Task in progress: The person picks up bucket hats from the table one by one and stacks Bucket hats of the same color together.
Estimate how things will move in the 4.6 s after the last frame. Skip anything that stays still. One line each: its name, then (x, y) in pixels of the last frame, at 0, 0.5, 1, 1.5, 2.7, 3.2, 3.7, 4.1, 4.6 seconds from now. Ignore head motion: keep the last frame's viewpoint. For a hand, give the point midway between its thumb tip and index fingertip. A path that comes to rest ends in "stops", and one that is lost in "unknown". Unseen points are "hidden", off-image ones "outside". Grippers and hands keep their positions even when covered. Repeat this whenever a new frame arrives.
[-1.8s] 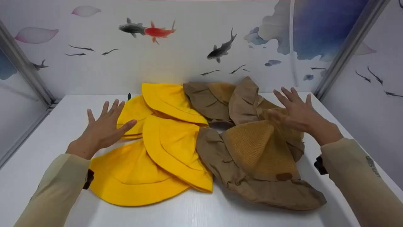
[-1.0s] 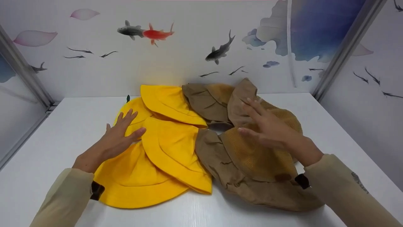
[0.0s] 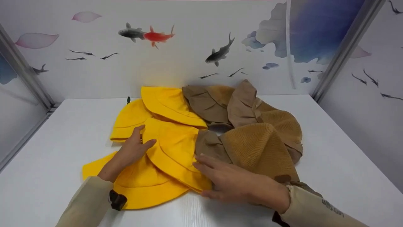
yellow bucket hat: (175, 152) (174, 150) (171, 147) (170, 149) (167, 146) (168, 137) (182, 138) (201, 143) (215, 146)
left hand: (154, 133) (153, 134) (151, 136) (154, 130) (140, 130) (134, 128) (140, 127) (157, 137) (173, 139)
right hand: (200, 179) (198, 196) (201, 193) (204, 185) (200, 180) (206, 152) (227, 139) (244, 133) (253, 137)

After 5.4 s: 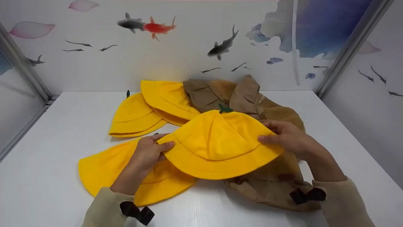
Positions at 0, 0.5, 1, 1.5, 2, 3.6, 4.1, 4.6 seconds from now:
yellow bucket hat: (220, 144) (229, 149) (232, 151) stops
yellow bucket hat: (117, 167) (117, 167) (117, 167) (117, 167) (117, 167) hidden hidden (133, 115)
left hand: (177, 138) (176, 143) (179, 144) (165, 145) (105, 154) unknown
right hand: (260, 135) (265, 141) (269, 143) (272, 143) (271, 142) (269, 142) (268, 140) (266, 136)

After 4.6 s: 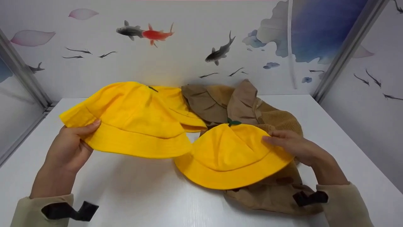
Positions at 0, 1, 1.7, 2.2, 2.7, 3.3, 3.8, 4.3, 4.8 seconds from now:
yellow bucket hat: (232, 156) (232, 171) (230, 178) (216, 188) (202, 189) (200, 190) stops
yellow bucket hat: (131, 121) (213, 121) (235, 135) (230, 152) (231, 156) stops
left hand: (105, 115) (185, 118) (205, 136) (189, 145) (186, 153) (185, 154) (183, 156) (150, 144) (110, 136)
right hand: (264, 140) (270, 129) (272, 129) (263, 143) (261, 144) (265, 147) stops

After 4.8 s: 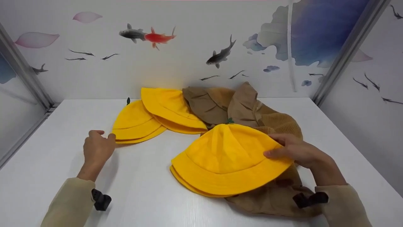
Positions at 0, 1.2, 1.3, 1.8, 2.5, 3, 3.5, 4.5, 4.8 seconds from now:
yellow bucket hat: (229, 159) (229, 159) (229, 159) (228, 159) (228, 159) (229, 160) (228, 159) (231, 167) (231, 182)
yellow bucket hat: (134, 123) (136, 123) (136, 123) (136, 119) (108, 104) (90, 101) (114, 90) (197, 118) (221, 132)
left hand: (112, 137) (120, 133) (123, 133) (125, 125) (100, 107) (83, 102) (100, 95) (168, 121) (186, 130)
right hand: (263, 150) (263, 150) (263, 150) (263, 150) (263, 150) (262, 150) (263, 151) (269, 133) (273, 133)

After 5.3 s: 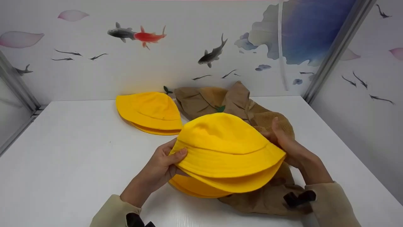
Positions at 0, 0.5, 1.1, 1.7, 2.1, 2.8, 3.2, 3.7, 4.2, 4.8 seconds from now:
yellow bucket hat: (225, 150) (227, 152) (224, 155) (223, 155) stops
left hand: (194, 143) (191, 148) (182, 159) (178, 165) (178, 160) (176, 156) (150, 143) (133, 129) (128, 124) (141, 121)
right hand: (263, 131) (260, 140) (253, 145) (252, 145) (253, 150) stops

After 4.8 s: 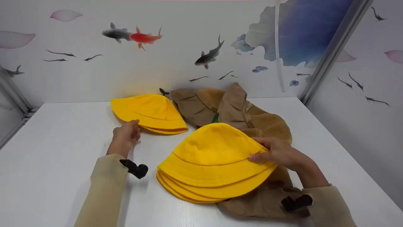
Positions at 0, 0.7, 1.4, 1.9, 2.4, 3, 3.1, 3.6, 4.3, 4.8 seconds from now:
yellow bucket hat: (217, 160) (216, 159) (217, 159) (216, 159) (216, 159) (219, 174) (219, 176) (222, 184) hidden hidden
yellow bucket hat: (149, 114) (150, 114) (148, 119) (142, 114) (146, 114) (175, 134) (181, 134) (199, 144) (208, 153) (210, 150)
left hand: (137, 124) (139, 122) (140, 124) (136, 120) (145, 122) (174, 141) (179, 143) (200, 154) (218, 173) (174, 136)
right hand: (249, 153) (249, 153) (249, 153) (249, 153) (249, 151) (249, 148) (249, 146) (254, 138) (250, 152) (249, 152)

